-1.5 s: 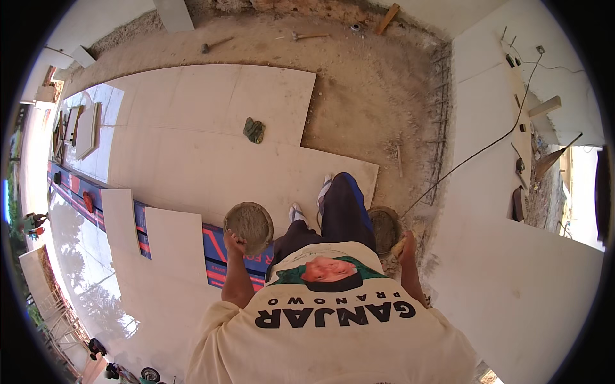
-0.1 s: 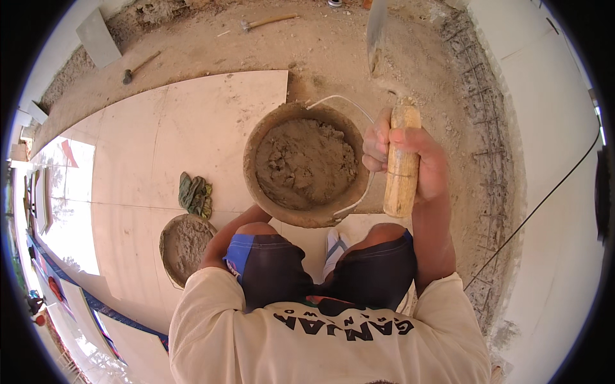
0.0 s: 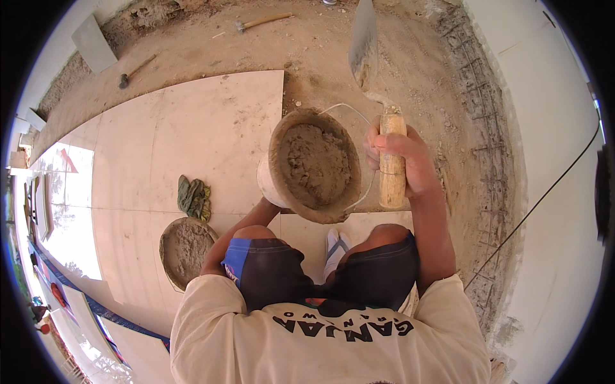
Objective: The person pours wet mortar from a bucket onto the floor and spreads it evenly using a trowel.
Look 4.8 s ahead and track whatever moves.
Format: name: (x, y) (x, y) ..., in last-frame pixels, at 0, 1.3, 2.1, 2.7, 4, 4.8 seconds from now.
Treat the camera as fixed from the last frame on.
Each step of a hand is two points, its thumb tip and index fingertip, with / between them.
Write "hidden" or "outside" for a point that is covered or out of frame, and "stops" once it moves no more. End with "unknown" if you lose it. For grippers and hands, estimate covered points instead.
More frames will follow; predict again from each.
mortar bucket with orange interior: (310, 165) (341, 182) (351, 169) (352, 130) (336, 105) (338, 96)
steel trowel with wooden handle: (381, 101) (381, 188) (397, 175) (409, 136) (384, 128) (398, 120)
left hand: (278, 160)/(302, 157) (349, 152)/(334, 151) (339, 138)/(333, 141) (331, 96)/(328, 94) (314, 67)/(317, 65) (297, 48)/(305, 52)
right hand: (380, 139)/(372, 140) (373, 191)/(371, 192) (381, 177)/(378, 179) (400, 140)/(396, 141) (375, 130)/(371, 132) (395, 123)/(388, 125)

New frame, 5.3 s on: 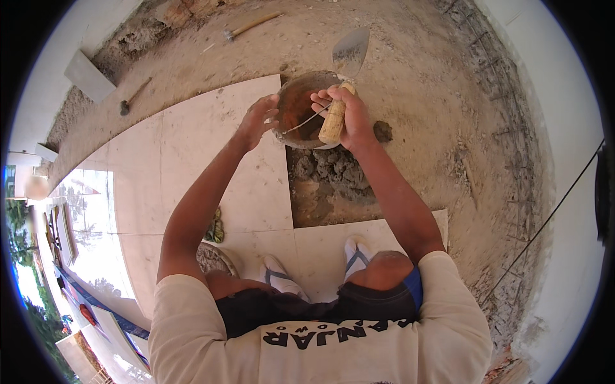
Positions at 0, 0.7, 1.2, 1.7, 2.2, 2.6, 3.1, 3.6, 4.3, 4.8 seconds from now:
mortar bucket with orange interior: (309, 109) (322, 107) (326, 95) (325, 96) (322, 99) (323, 98) (310, 130) (291, 150) (292, 156) (303, 161)
steel trowel with wooden handle: (345, 82) (369, 119) (351, 152) (375, 160) (388, 149) (384, 146) (332, 133) (288, 153) (299, 145) (306, 147)
left hand: (274, 99)/(274, 98) (282, 106)/(283, 110) (302, 89)/(267, 83) (310, 75)/(294, 70) (301, 90)/(284, 86) (296, 97)/(292, 78) (280, 122)/(284, 95) (264, 139)/(275, 117) (267, 144)/(280, 120) (283, 144)/(294, 123)
right hand: (333, 88)/(331, 90) (360, 149)/(362, 144) (352, 189)/(359, 173) (367, 194)/(373, 178) (377, 186)/(377, 170) (370, 183)/(372, 164) (322, 158)/(329, 153) (307, 186)/(302, 168) (321, 177)/(313, 152) (332, 184)/(322, 159)

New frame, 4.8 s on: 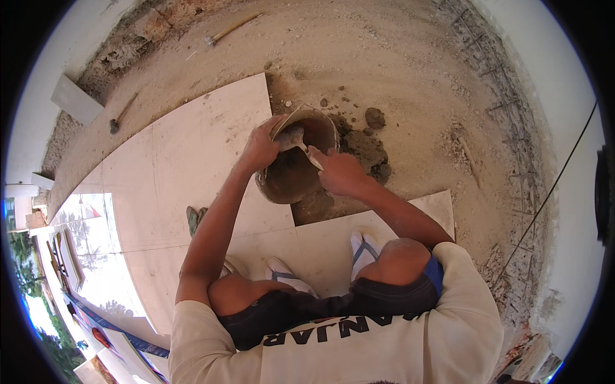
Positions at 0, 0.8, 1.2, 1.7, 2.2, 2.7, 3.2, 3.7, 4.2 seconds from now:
mortar bucket with orange interior: (297, 156) (302, 157) (303, 149) (309, 131) (315, 133) (301, 123) (271, 120) (234, 124) (207, 129)
steel trowel with wooden handle: (299, 142) (306, 148) (311, 149) (322, 157) (315, 167) (362, 167) (376, 166) (376, 124) (379, 137)
left hand: (275, 141)/(284, 118) (276, 144)/(286, 119) (273, 143)/(283, 114) (294, 146)/(319, 123) (296, 144)/(321, 118) (276, 132)/(292, 109) (240, 122)/(248, 96) (200, 129)/(195, 112) (179, 149)/(171, 141)
right hand: (330, 177)/(316, 152) (320, 184)/(319, 164) (321, 184)/(326, 166) (318, 171)/(315, 166) (327, 173)/(311, 179) (370, 203)/(373, 182) (388, 195)/(396, 184) (388, 147)/(398, 142) (382, 162)/(391, 155)

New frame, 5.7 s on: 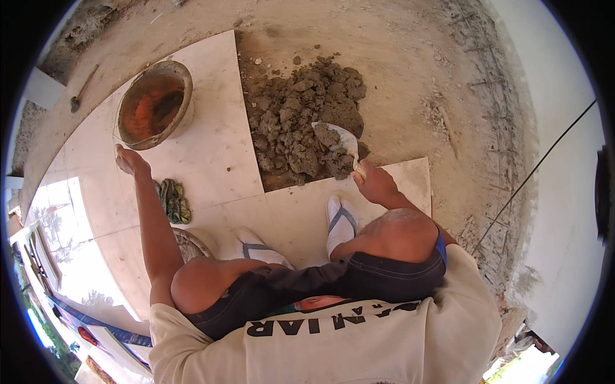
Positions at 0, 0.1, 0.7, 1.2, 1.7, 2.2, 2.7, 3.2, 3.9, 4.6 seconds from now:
steel trowel with wooden handle: (344, 143) (347, 143) (355, 155) (364, 187) (385, 126) (354, 145) (336, 119) (319, 146) (314, 135) (306, 78)
left hand: (116, 148)/(124, 152) (120, 140)/(128, 144) (178, 149)/(166, 154) (287, 193)/(264, 170) (292, 221)/(301, 200) (291, 202)/(297, 181) (289, 205)/(296, 187) (284, 193)/(283, 179) (265, 178)/(261, 169) (252, 158)/(247, 148)
right hand: (355, 171)/(365, 163) (359, 176)/(369, 167) (371, 184)/(379, 173) (379, 207)/(388, 198) (387, 155)/(396, 155) (352, 171)/(362, 167) (344, 155)/(355, 147) (334, 181)/(342, 167) (331, 173)/(340, 162) (322, 99)/(333, 95)

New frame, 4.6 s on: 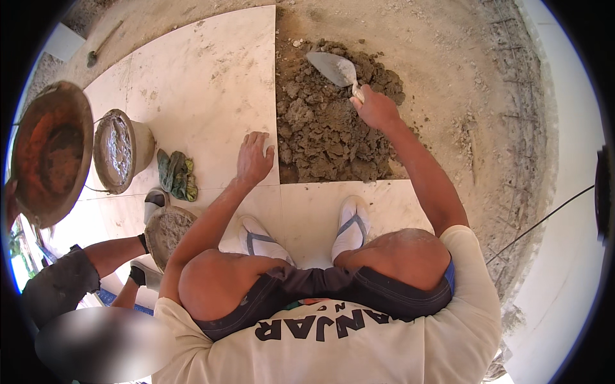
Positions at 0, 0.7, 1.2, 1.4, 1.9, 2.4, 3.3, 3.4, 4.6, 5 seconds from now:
steel trowel with wooden handle: (341, 73) (346, 86) (381, 63) (401, 60) (389, 56) (396, 77) (354, 146) (354, 143) (382, 117) (392, 89)
left hand: (271, 148)/(267, 136) (251, 148)/(243, 135) (244, 151)/(234, 136) (246, 151)/(236, 136) (242, 149)/(231, 134) (238, 149)/(228, 134) (261, 139)/(249, 119) (259, 139)/(248, 119) (239, 139)/(225, 122) (240, 138)/(227, 120)
right hand: (355, 100)/(366, 96) (354, 119)/(366, 113) (386, 87)/(397, 87) (403, 80)/(415, 78) (393, 78)/(404, 74) (401, 98)/(415, 92) (346, 150)/(356, 154) (347, 147)/(357, 150) (388, 145)/(400, 142) (396, 117)/(409, 117)

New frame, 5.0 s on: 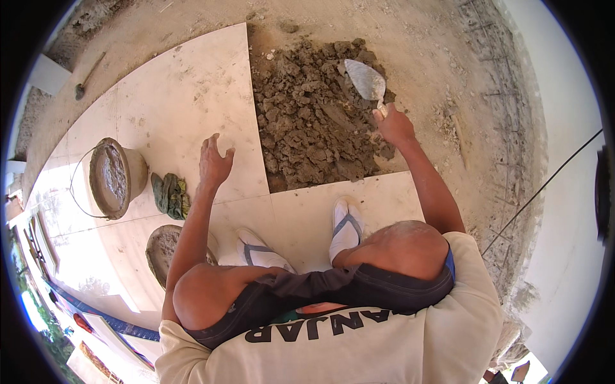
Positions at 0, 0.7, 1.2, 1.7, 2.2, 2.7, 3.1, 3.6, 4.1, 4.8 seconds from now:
steel trowel with wooden handle: (371, 85) (344, 157) (325, 162) (312, 169) (314, 99) (316, 89) (305, 59) (320, 49) (344, 42) (369, 52)
left hand: (229, 150)/(214, 134) (248, 161)/(236, 145) (276, 189)/(271, 169) (267, 171)/(258, 153) (255, 164)/(244, 147) (253, 167)/(224, 145) (259, 170)/(225, 145) (212, 158)/(178, 164) unknown
right hand: (378, 112)/(391, 111) (348, 187)/(358, 180) (328, 182)/(339, 173) (332, 195)/(343, 183) (335, 116)/(346, 108) (334, 106)/(349, 102) (320, 79)/(336, 79) (331, 65)/(347, 65) (351, 54)/(365, 67) (370, 67)/(384, 72)

